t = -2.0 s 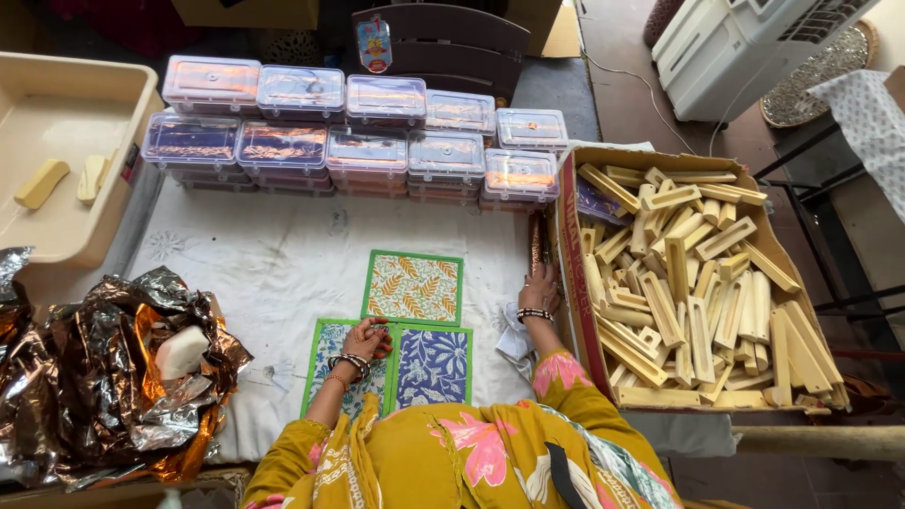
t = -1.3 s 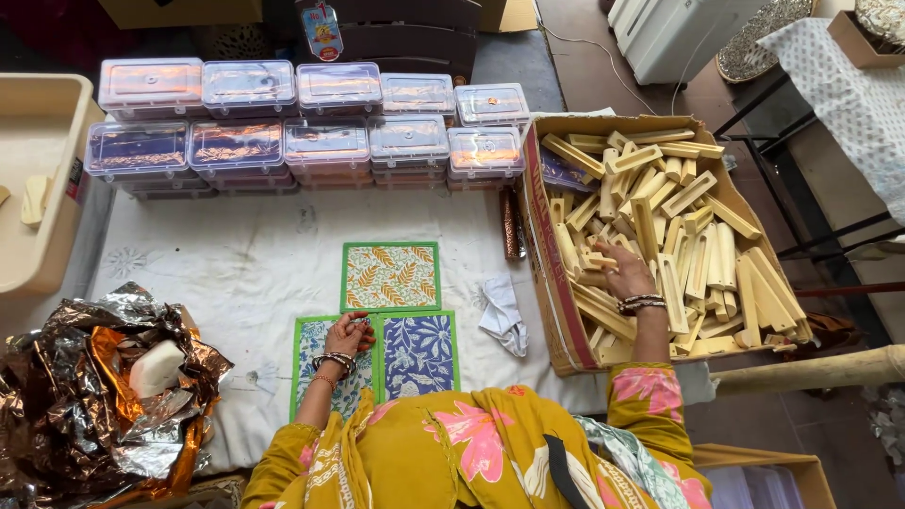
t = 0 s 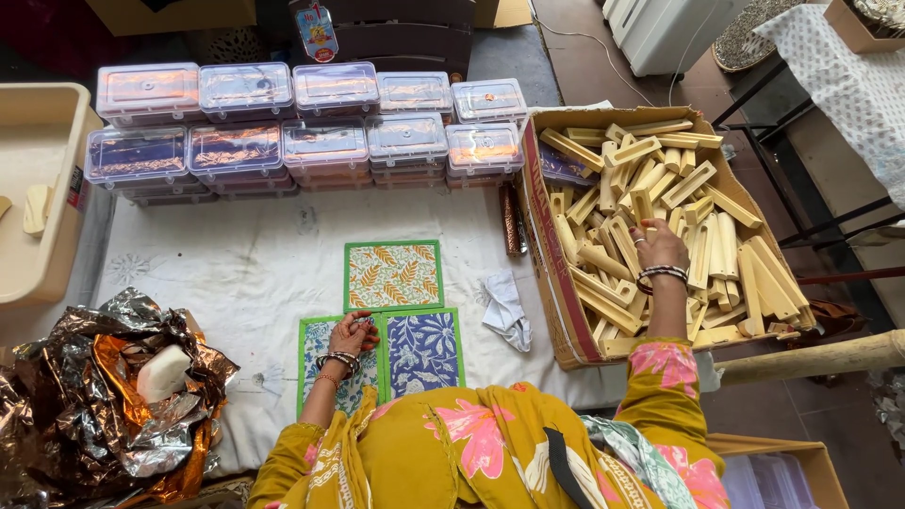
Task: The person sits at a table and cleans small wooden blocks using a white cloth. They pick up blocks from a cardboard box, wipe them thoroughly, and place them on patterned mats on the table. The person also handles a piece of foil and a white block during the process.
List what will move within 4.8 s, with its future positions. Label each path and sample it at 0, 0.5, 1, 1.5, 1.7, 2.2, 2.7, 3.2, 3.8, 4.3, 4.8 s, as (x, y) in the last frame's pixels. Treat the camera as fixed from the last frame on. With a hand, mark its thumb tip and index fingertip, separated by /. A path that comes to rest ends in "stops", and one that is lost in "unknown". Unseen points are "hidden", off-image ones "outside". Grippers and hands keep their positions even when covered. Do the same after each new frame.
slotted wooden block: (642, 211) (645, 217) (651, 199) (617, 206) (598, 216) (615, 196) (615, 209) (609, 193) (435, 255) (375, 269) (375, 269)
slotted wooden block: hidden hidden hidden hidden hidden hidden hidden hidden (451, 265) (414, 293) (418, 292)
right hand: (632, 229)/(640, 226) (621, 252)/(637, 238) (650, 208)/(661, 206) (618, 217)/(629, 210) (607, 229)/(624, 211) (619, 225)/(634, 212) (628, 241)/(639, 222) (618, 225)/(636, 206) (469, 263)/(463, 255) (436, 292)/(432, 270) (489, 356)/(492, 319)

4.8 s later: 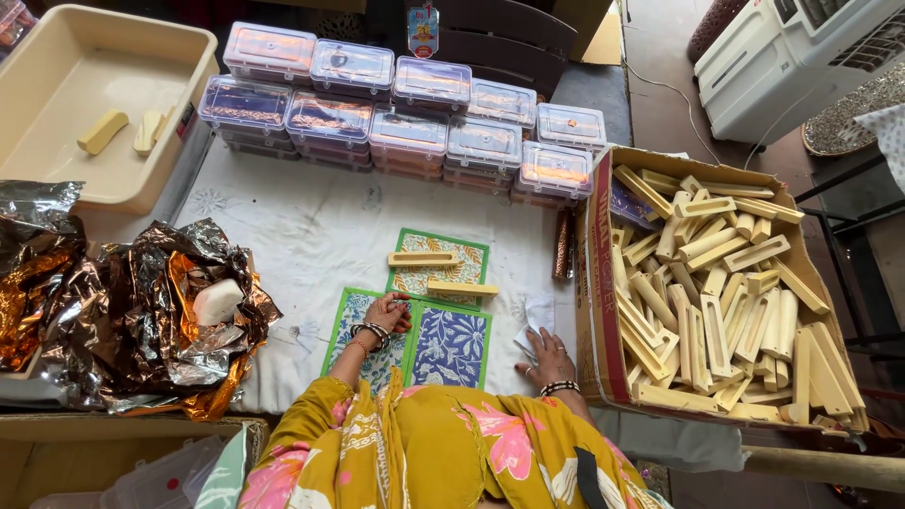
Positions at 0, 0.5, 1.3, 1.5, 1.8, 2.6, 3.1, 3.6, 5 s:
white cloth: (537, 320) (515, 324) (483, 315) (476, 321) (478, 334) (500, 293) (464, 274) (444, 274) (524, 294)
slotted wooden block: (462, 288) (462, 288) (454, 281) (452, 283) (444, 284) (444, 302) (451, 297) (455, 294) (416, 281)
left hand: (407, 303)/(411, 297) (412, 301)/(416, 295) (435, 294)/(434, 275) (430, 294)/(430, 280) (429, 288)/(422, 295) (424, 307)/(424, 317) (449, 324)/(444, 331) (445, 316)/(438, 319) (427, 304)/(420, 309)
right hand: (518, 367)/(529, 333) (527, 335)/(519, 321) (494, 337)/(484, 313) (476, 357)/(476, 321) (488, 346)/(479, 327) (509, 293)/(509, 296) (497, 270)/(477, 281) (444, 301)/(448, 292) (543, 286)/(532, 300)

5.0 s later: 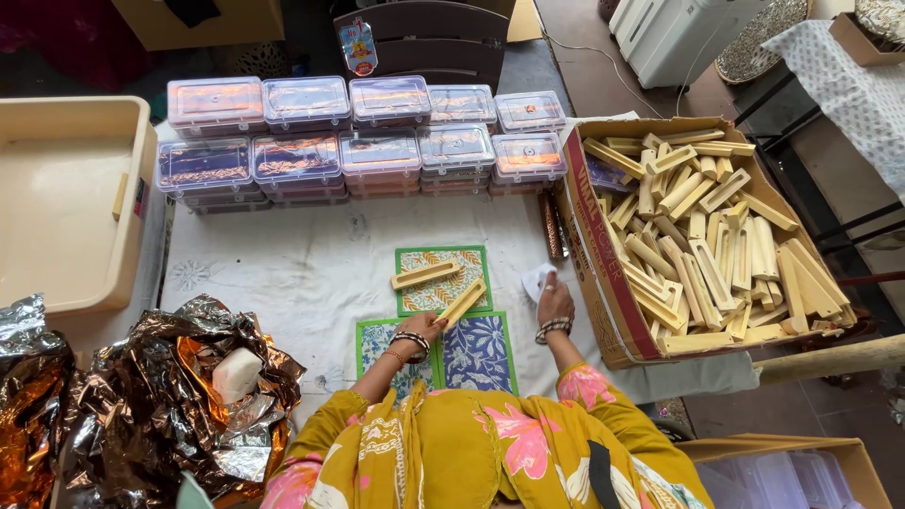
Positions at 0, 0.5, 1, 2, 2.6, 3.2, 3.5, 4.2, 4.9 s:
white cloth: (539, 281) (530, 298) (464, 291) (459, 289) (461, 296) (527, 298) (529, 305) (472, 275) (472, 307)
slotted wooden block: (424, 274) (429, 275) (447, 280) (487, 291) (488, 286) (459, 277) (449, 280) (456, 279) (464, 277)
left hand: (448, 319)/(441, 325) (410, 295)/(404, 276) (458, 312)/(457, 323) (473, 317)/(470, 322) (469, 319)/(469, 327) (444, 307)/(448, 318) (436, 305)/(439, 318) (453, 306)/(455, 320) (469, 328)/(457, 319)
right hand: (553, 269)/(544, 285) (515, 332)/(521, 309) (478, 312)/(472, 297) (493, 278)/(479, 290) (470, 338)/(463, 316) (528, 290)/(526, 280) (508, 334)/(507, 309) (467, 300)/(465, 288) (471, 305)/(472, 291)

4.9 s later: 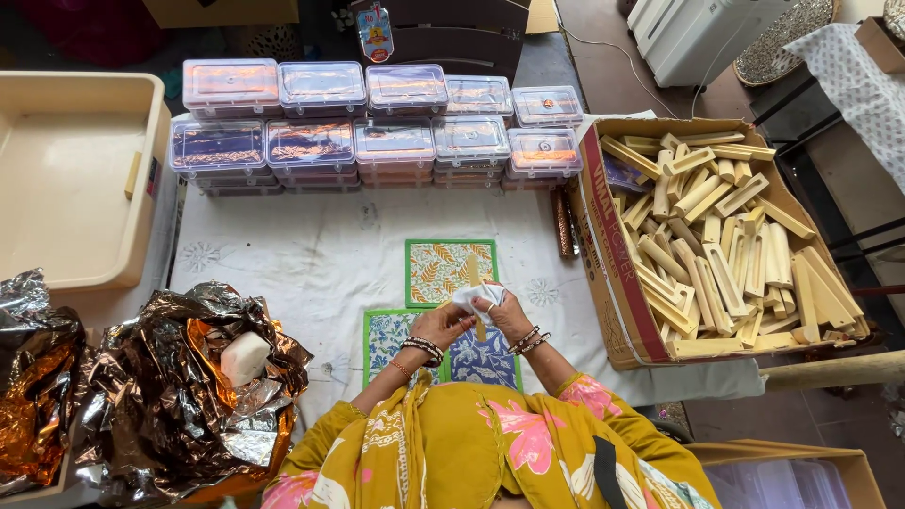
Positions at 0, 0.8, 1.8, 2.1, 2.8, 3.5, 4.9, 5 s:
white cloth: (478, 300) (515, 273) (464, 288) (467, 296) (480, 262) (530, 280) (510, 270) (518, 280)
slotted wooden block: (471, 270) (467, 278) (480, 271) (453, 282) (447, 284) (443, 257) (428, 264) (428, 264)
slotted wooden block: (454, 303) (465, 297) (477, 294) (449, 306) (460, 299) (460, 299) (476, 289) (473, 276)
left hand: (474, 321)/(462, 312) (448, 295)/(439, 309) (475, 308)/(467, 303) (460, 295)/(452, 263) (443, 292)/(439, 279) (431, 265)/(430, 252) (459, 293)/(454, 294) (458, 289)/(452, 290)
right hand: (477, 298)/(478, 284) (502, 276)/(506, 261) (470, 280)/(468, 276) (455, 308)/(463, 286) (464, 283)/(474, 265) (522, 287)/(529, 280) (515, 265)/(519, 270) (526, 259)/(522, 268)

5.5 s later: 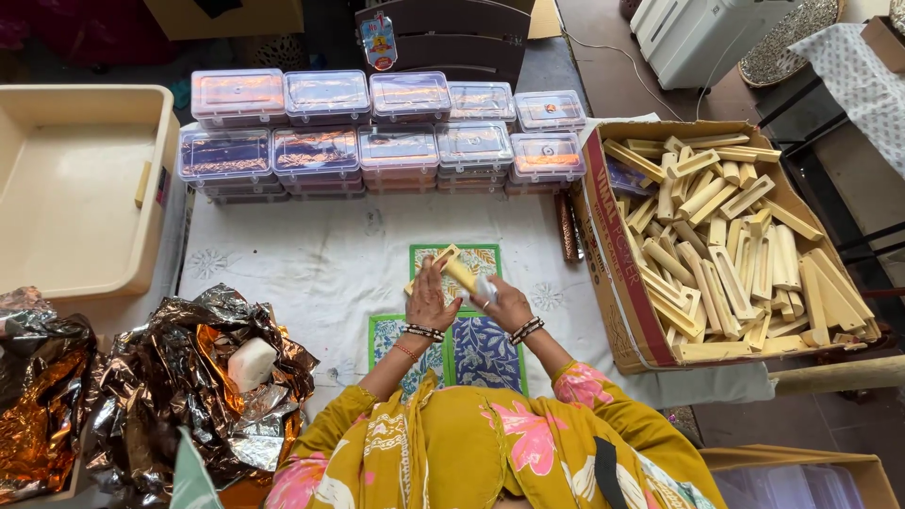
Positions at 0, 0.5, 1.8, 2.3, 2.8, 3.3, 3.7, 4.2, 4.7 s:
white cloth: (484, 290) (511, 299) (508, 246) (461, 287) (486, 316) (494, 291) (485, 308) (504, 296) (482, 270)
slotted wooden block: (431, 269) (431, 269) (474, 282) (480, 284) (503, 341) (496, 312) (475, 306) (453, 268) (501, 278)
slotted wooden block: (465, 277) (462, 293) (484, 295) (490, 286) (512, 346) (506, 315) (481, 310) (458, 281) (506, 294)
left hand: (463, 294)/(445, 259) (450, 304)/(443, 292) (471, 307)/(475, 306) (489, 323)/(478, 310) (474, 336)/(484, 298) (478, 301)/(474, 272) (490, 324)/(479, 297) (436, 270)/(423, 272) (475, 295)/(473, 293)
right hand: (472, 295)/(480, 286) (505, 309)/(509, 294) (502, 262)/(505, 249) (473, 286)/(477, 279) (475, 341)/(475, 322) (479, 317)/(480, 298) (472, 323)/(475, 296) (501, 295)/(503, 294) (505, 277)/(505, 268)

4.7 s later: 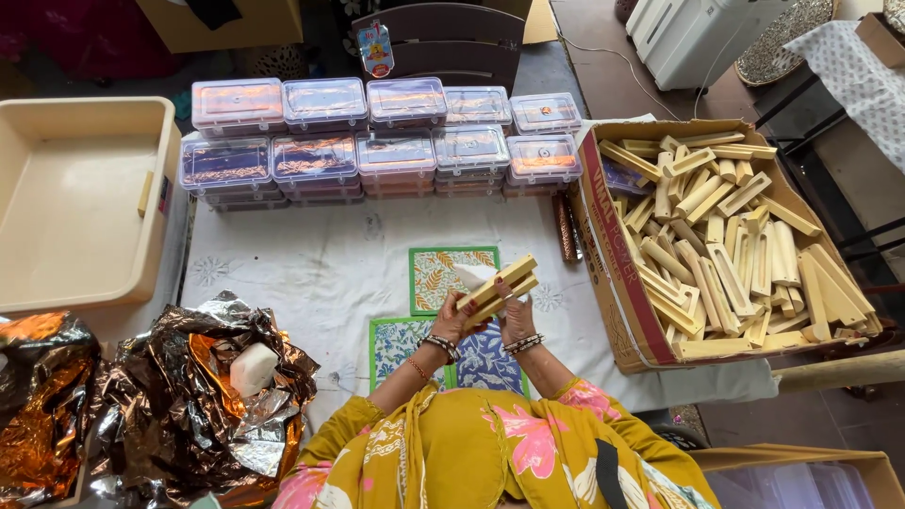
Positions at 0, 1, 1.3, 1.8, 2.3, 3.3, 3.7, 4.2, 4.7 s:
white cloth: (478, 276) hidden hidden (528, 274) (486, 277) (529, 256) (493, 279) (495, 286) (476, 342)
slotted wooden block: (496, 283) (461, 352) (457, 352) (452, 281) (456, 285) (484, 292) (479, 287) (485, 303) (468, 354)
slotted wooden block: (502, 298) (474, 350) (470, 347) (448, 293) (456, 295) (495, 308) (490, 292) (495, 326) (478, 355)
left hand: (472, 300)/(471, 299) (474, 327)/(467, 325) (464, 324)/(453, 328) (420, 276)/(418, 281) (447, 279)/(444, 282) (489, 322)/(482, 316) (488, 319)/(473, 308) (478, 340)/(469, 316) (472, 319)/(468, 316)
right hand: (501, 281)/(502, 273) (459, 370)/(458, 361) (461, 372)/(464, 356) (507, 284)/(518, 273) (478, 280)/(480, 277) (518, 252)/(515, 256) (486, 283)/(485, 277) (475, 298)/(480, 291) (465, 364)/(463, 349)

